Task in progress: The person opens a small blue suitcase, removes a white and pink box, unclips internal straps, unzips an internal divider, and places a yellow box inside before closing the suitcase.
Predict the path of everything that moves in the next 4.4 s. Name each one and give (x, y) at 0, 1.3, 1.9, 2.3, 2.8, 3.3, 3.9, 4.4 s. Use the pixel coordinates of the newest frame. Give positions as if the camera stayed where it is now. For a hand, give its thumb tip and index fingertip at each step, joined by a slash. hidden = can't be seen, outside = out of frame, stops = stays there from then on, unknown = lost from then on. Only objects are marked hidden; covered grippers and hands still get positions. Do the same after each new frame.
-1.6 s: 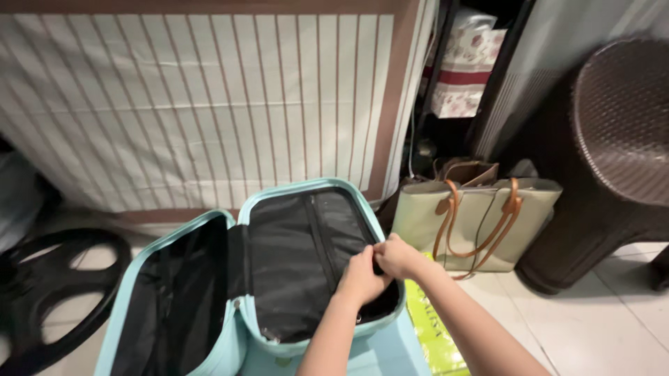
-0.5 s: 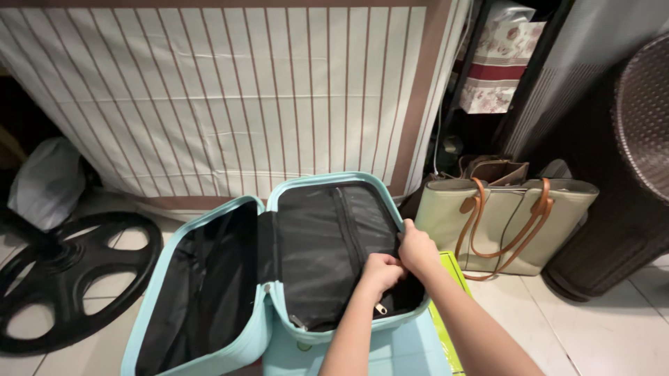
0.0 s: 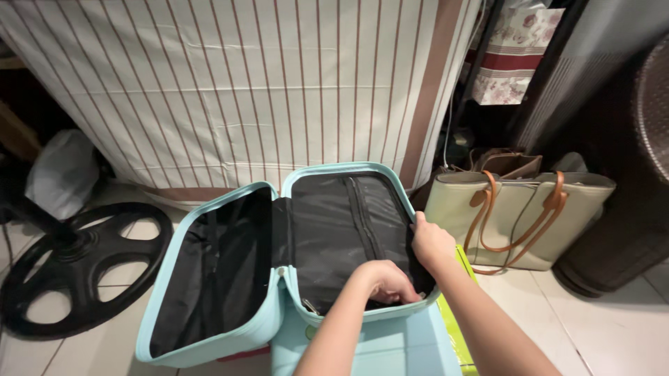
small light blue suitcase: (287, 261) (304, 258) (299, 236) (339, 226) (337, 228) (351, 231) (386, 181) (381, 224)
left hand: (417, 300)/(412, 297) (185, 287)/(147, 290) (159, 174)/(122, 168) (375, 132)/(345, 106) (440, 255)/(444, 204) (362, 213)/(335, 183) (320, 197)/(327, 185) (281, 236)/(312, 226)
right hand: (412, 225)/(420, 222) (432, 230)/(441, 230) (434, 230)/(437, 221) (422, 230)/(425, 219) (424, 222)/(417, 220) (426, 210)/(411, 221) (347, 139)/(383, 116) (295, 237)/(307, 224)

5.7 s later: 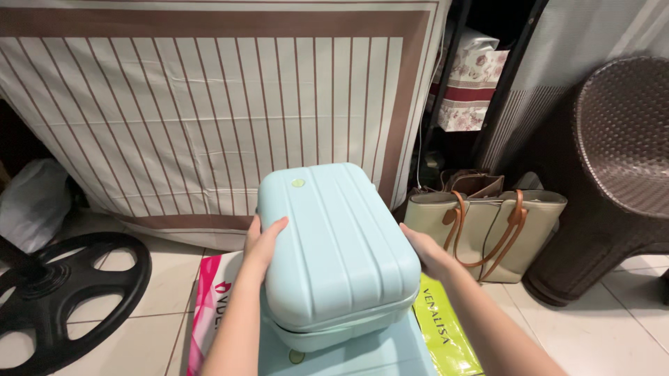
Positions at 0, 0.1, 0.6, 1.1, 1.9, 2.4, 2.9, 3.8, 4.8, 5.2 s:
small light blue suitcase: (337, 251) (335, 247) (336, 252) (329, 249) (302, 258) (306, 256) (318, 247) (301, 245) (304, 246) (327, 241)
left hand: (285, 220)/(269, 210) (284, 213)/(271, 198) (349, 242)/(318, 202) (346, 232)/(308, 202) (366, 245)/(349, 203) (373, 226)/(343, 191) (361, 298)/(398, 224) (390, 237)/(370, 187) (368, 216)/(337, 183) (384, 253)/(370, 207)
right hand: (403, 226)/(388, 238) (403, 227)/(393, 244) (419, 264)/(406, 259) (429, 265)/(427, 268) (406, 227)/(406, 229) (416, 258)/(409, 254) (402, 240)/(399, 223) (410, 239)/(410, 244) (395, 249)/(386, 248) (409, 238)/(399, 232)

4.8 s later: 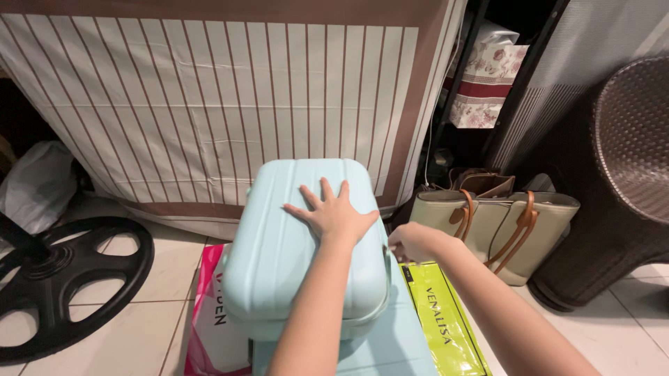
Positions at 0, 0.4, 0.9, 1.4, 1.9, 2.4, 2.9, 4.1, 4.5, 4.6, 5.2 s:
small light blue suitcase: (308, 245) (332, 242) (323, 241) (319, 237) (330, 238) (314, 237) (316, 245) (350, 251) stops
yellow Venalisa box: (441, 319) (441, 319) (441, 319) (441, 319) (441, 319) (441, 319) (441, 319) (441, 319) (441, 319) (441, 319) (439, 287)
left hand: (376, 218)/(345, 182) (391, 259)/(378, 209) (386, 256)/(366, 204) (387, 256)/(363, 192) (396, 272)/(385, 209) (398, 230)/(357, 185) (359, 210)/(332, 186) (298, 231)/(276, 238) (361, 200)/(333, 160) (447, 218)/(454, 186) (453, 311)/(442, 289)
right hand: (402, 253)/(393, 252) (417, 242)/(406, 235) (416, 242)/(414, 242) (425, 258)/(423, 263) (443, 243)/(433, 235) (424, 267)/(425, 275) (425, 236)/(424, 233) (413, 213)/(412, 224) (436, 266)/(446, 264) (444, 279)/(449, 273) (444, 309)/(458, 304)

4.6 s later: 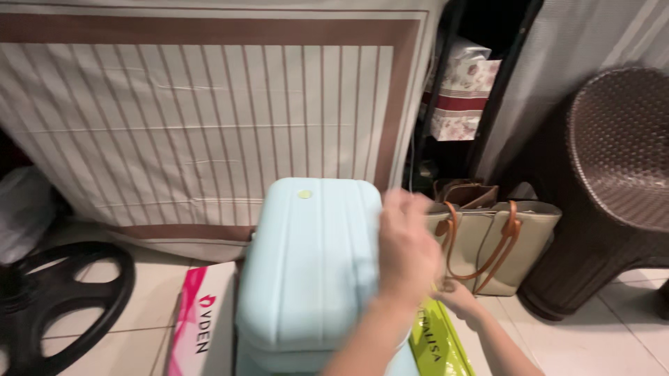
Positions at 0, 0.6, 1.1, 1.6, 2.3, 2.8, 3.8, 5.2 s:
small light blue suitcase: (314, 272) (314, 272) (314, 272) (314, 272) (314, 272) (314, 272) (314, 272) (519, 334)
yellow Venalisa box: (437, 339) (424, 304) (432, 309) (488, 294) (214, 225) (196, 309) (197, 319) (197, 319)
left hand: (420, 236)/(423, 203) (440, 327)/(428, 304) (443, 334)/(424, 309) (485, 298)/(429, 276) (189, 232)/(183, 194) (178, 325)/(172, 306) (202, 259)/(192, 246) (498, 352)/(430, 313)
right hand: (428, 294)/(434, 287) (432, 325)/(446, 318) (451, 319)/(446, 328) (507, 293)/(494, 311) (250, 233)/(253, 233) (195, 346)/(223, 306) (210, 292)/(210, 252) (573, 315)/(580, 332)

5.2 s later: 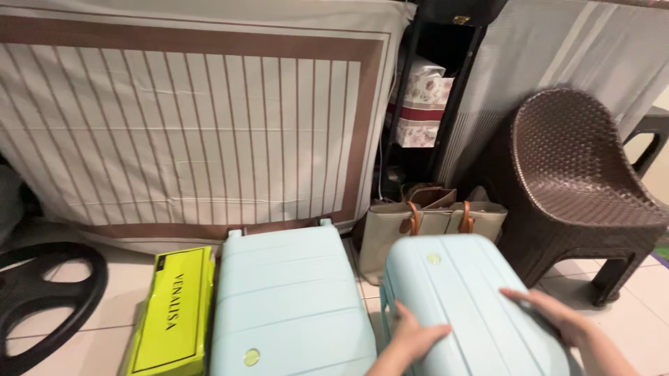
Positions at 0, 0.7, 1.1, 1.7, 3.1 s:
small light blue suitcase: (465, 311) (432, 312) (424, 311) (426, 287) (426, 287)
yellow Venalisa box: (175, 310) (175, 310) (175, 310) (188, 310) (169, 302)
left hand: (446, 326)/(392, 298) (423, 346)/(387, 320) (408, 343)/(387, 316) (178, 305)/(145, 307) (139, 311)/(162, 311)
right hand: (505, 291)/(515, 308) (467, 310)/(473, 315) (456, 306)/(471, 306) (213, 302)/(212, 310) (206, 285)/(178, 293)

